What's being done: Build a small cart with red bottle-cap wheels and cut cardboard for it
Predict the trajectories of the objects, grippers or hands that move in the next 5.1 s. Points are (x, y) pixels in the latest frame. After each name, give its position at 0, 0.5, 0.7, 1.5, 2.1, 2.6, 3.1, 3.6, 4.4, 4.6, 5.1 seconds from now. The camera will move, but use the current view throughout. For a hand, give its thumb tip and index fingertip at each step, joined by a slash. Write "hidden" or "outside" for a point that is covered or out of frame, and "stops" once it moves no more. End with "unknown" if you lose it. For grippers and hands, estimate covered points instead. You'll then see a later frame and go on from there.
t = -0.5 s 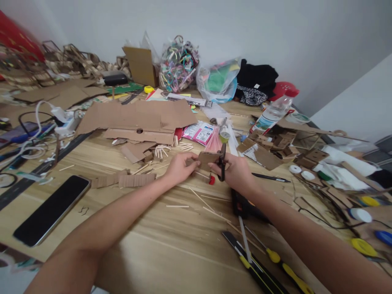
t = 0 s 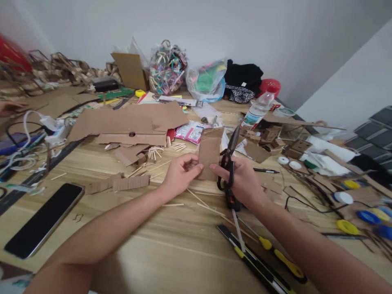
black-handled scissors: (228, 158) (244, 170) (245, 173) (243, 174) (245, 176) (247, 175) (242, 178) (227, 187) (235, 184) (238, 178) (236, 181)
small cardboard panel: (209, 153) (225, 163) (226, 164) (223, 167) (227, 176) (221, 173) (218, 182) (213, 197) (221, 203) (218, 179) (215, 178)
left hand: (205, 166)/(199, 167) (220, 174)/(208, 176) (222, 178)/(212, 179) (218, 180)/(209, 180) (218, 183)/(213, 182) (218, 183)/(210, 178) (214, 176)/(209, 177) (219, 181)/(210, 184) (226, 190)/(215, 182) (214, 173)/(211, 180) (215, 183)/(205, 184)
right hand: (204, 161)/(225, 174) (217, 174)/(237, 185) (220, 177)/(238, 188) (217, 180)/(235, 191) (219, 181)/(233, 192) (220, 182)/(233, 188) (218, 181)/(227, 184) (229, 195)/(216, 192) (220, 182)/(227, 190) (221, 180)/(226, 184) (217, 184)/(226, 189)

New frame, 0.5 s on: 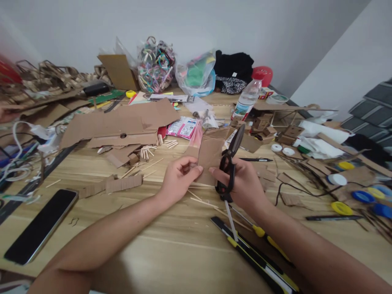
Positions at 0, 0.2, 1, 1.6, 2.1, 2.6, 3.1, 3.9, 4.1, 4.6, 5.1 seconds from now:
black-handled scissors: (228, 161) (229, 164) (227, 165) (229, 166) (231, 165) (228, 169) (215, 179) (222, 176) (224, 169) (222, 172) (221, 173)
small cardboard panel: (211, 155) (211, 156) (209, 159) (213, 168) (207, 166) (206, 175) (202, 190) (209, 195) (205, 172) (203, 171) (209, 184)
left hand: (207, 167)/(196, 170) (209, 171)/(200, 173) (204, 173)/(197, 174) (206, 175)/(201, 175) (205, 175)/(198, 172) (202, 169)/(198, 171) (205, 174)/(200, 178) (211, 182)/(203, 175) (197, 166)/(199, 174) (203, 176)/(194, 178) (210, 183)/(202, 183)
right hand: (201, 167)/(224, 177) (204, 170)/(224, 179) (201, 172)/(221, 183) (203, 174)/(220, 184) (204, 175)/(219, 179) (205, 173)/(215, 176) (219, 187)/(205, 185) (206, 175)/(215, 182) (207, 173)/(214, 176) (202, 176)/(213, 181) unknown

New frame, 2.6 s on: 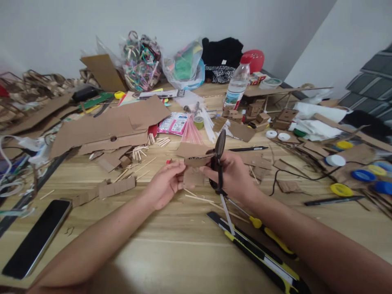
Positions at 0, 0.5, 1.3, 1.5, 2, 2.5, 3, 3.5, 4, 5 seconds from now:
black-handled scissors: (217, 162) (207, 174) (212, 170) (214, 163) (211, 166) (209, 167) (206, 169) (201, 171) (205, 171) (211, 166)
small cardboard panel: (196, 171) (193, 187) (199, 191) (193, 167) (192, 167) (199, 179) (193, 192) (191, 194) (194, 189) (189, 185)
left hand: (192, 165)/(188, 167) (193, 170)/(191, 174) (199, 178)/(194, 171) (183, 163)/(190, 170) (193, 173)/(185, 175) (200, 179)/(193, 179) (182, 175)/(194, 173) (173, 179)/(194, 166) (195, 180)/(187, 175) (190, 172)/(181, 170)
right hand: (194, 169)/(205, 171) (211, 181)/(196, 181) (195, 170)/(206, 177) (195, 168)/(205, 171) (190, 173)/(204, 176) unknown

